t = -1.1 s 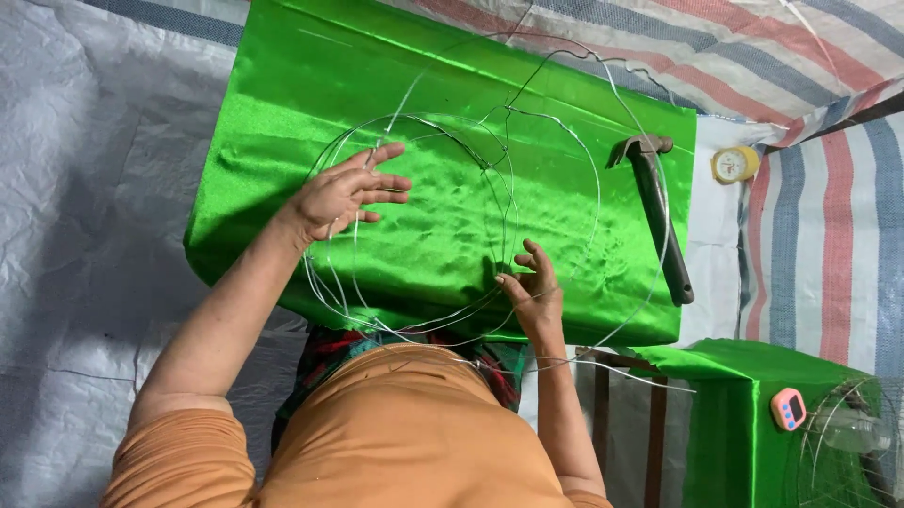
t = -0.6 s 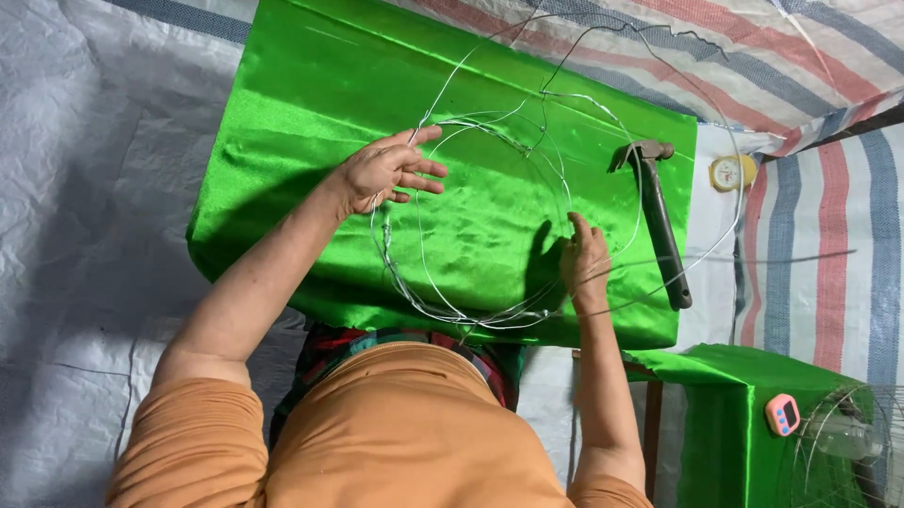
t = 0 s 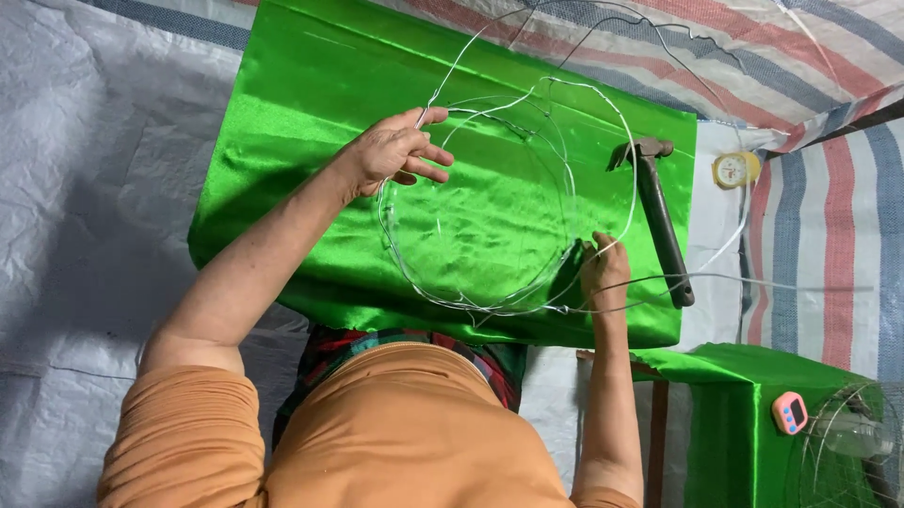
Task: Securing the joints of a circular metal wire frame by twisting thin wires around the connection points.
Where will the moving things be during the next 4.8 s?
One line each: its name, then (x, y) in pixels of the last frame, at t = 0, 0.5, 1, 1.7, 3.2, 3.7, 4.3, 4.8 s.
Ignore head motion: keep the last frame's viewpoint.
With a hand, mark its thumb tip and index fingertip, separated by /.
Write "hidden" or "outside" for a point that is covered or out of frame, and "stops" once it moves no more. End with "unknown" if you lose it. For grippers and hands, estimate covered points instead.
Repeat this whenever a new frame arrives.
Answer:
circular metal wire frame with loose loops: (501, 195) (471, 185) (458, 177) (462, 173) (476, 152) (490, 146) (491, 158) (512, 158)
left hand: (424, 139)/(440, 111) (412, 129)/(429, 103) (398, 133)/(416, 112) (363, 136)/(378, 125) (497, 295)/(485, 300) (439, 295)/(443, 287) (398, 193)/(402, 194) (394, 183)/(406, 187)
right hand: (588, 244)/(595, 234) (457, 316)/(463, 279) (443, 304)/(432, 282) (429, 293)/(428, 285) (386, 217)/(393, 211) (410, 240)/(413, 237) (441, 223)/(440, 219) (459, 230)/(455, 229)

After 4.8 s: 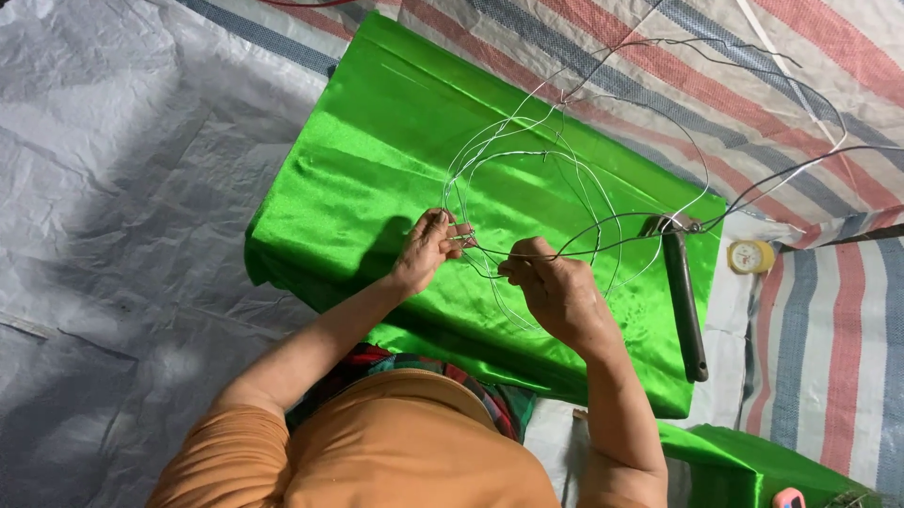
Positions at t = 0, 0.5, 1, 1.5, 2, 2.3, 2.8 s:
left hand: (442, 211)/(451, 217) (467, 221)/(467, 223) (468, 221)/(469, 223) (472, 222)/(469, 225) (465, 213)/(465, 218) (463, 214)/(463, 219) (498, 279)/(493, 263)
right hand: (509, 265)/(506, 264) (507, 277)/(508, 277) (527, 290)/(525, 282) (470, 240)/(474, 236) (500, 298)/(504, 302) (524, 322)/(528, 321) (522, 324)/(529, 330)

